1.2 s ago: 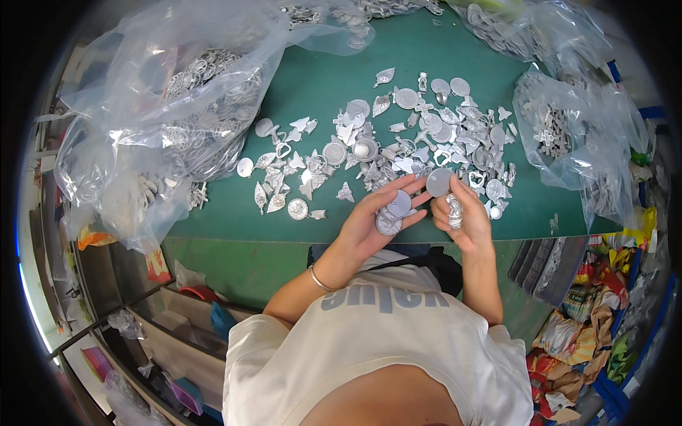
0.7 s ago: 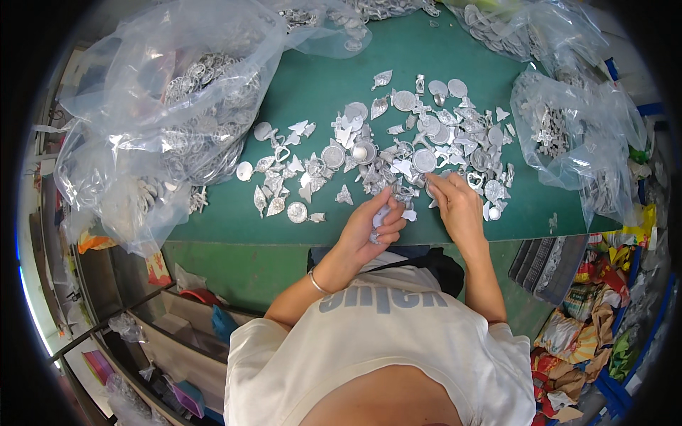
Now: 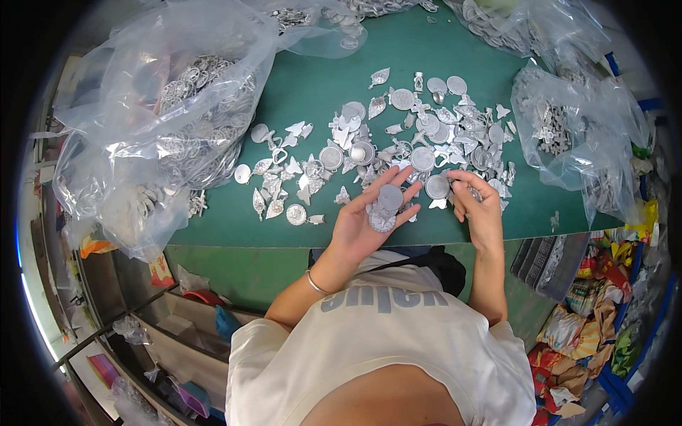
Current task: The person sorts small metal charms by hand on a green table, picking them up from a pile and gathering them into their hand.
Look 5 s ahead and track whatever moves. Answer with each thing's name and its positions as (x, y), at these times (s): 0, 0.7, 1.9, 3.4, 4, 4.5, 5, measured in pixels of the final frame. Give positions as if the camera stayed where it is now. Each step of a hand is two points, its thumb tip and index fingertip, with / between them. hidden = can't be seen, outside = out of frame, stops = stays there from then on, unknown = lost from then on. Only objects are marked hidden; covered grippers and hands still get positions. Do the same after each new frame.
bunch of round silver medallions: (385, 209) (374, 200) (171, 210) hidden hidden hidden hidden
small stack of silver medallions: (472, 193) (437, 196) (376, 208) (282, 210) (272, 221) (280, 231) (128, 214)
left hand: (374, 187)/(398, 166) (347, 179)/(383, 154) (172, 212)/(157, 210) (257, 205)/(271, 179) (248, 215)/(257, 182) (263, 214)/(276, 198) (127, 204)/(126, 199)
right hand: (459, 183)/(449, 174) (445, 166)/(423, 161) (370, 171)/(353, 180) (304, 214)/(293, 187) (300, 231)/(291, 224) (300, 243)/(280, 232) (372, 162)/(368, 144)

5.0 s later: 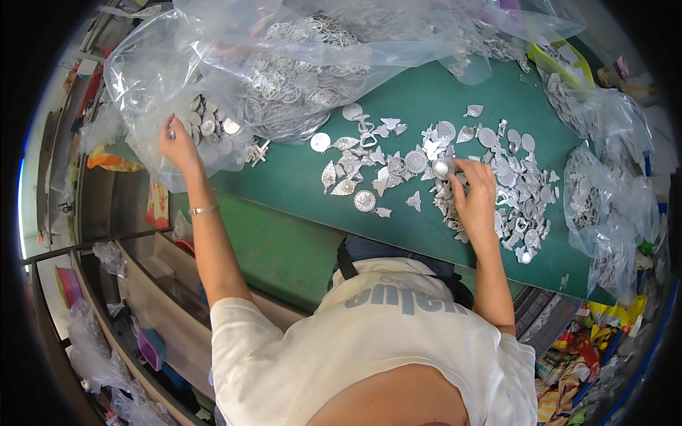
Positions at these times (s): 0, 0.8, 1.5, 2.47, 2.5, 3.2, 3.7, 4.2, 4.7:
domed round silver charm: (442, 167) (482, 163) (504, 197) (491, 221) (489, 220) (545, 219) (545, 191) (544, 167) hidden
flat round silver charm: (416, 161) (416, 162) hidden hidden hidden (440, 135) (461, 127) (467, 163) (454, 185)
left hand: (176, 121)/(176, 115) (417, 176)/(415, 150) (444, 127)/(445, 119) (429, 139)/(437, 126) (429, 139)/(437, 126) (433, 141)/(442, 128) (471, 140)/(472, 129) (473, 150)/(480, 148) (465, 166)/(471, 170)
right hand: (450, 180)/(453, 163) (477, 163)/(482, 153) (500, 201)/(498, 176) (485, 225)/(497, 215) (483, 227)/(496, 216) (546, 195)/(541, 192) (519, 151)/(528, 139) (541, 141)/(537, 142) (502, 176)/(509, 159)

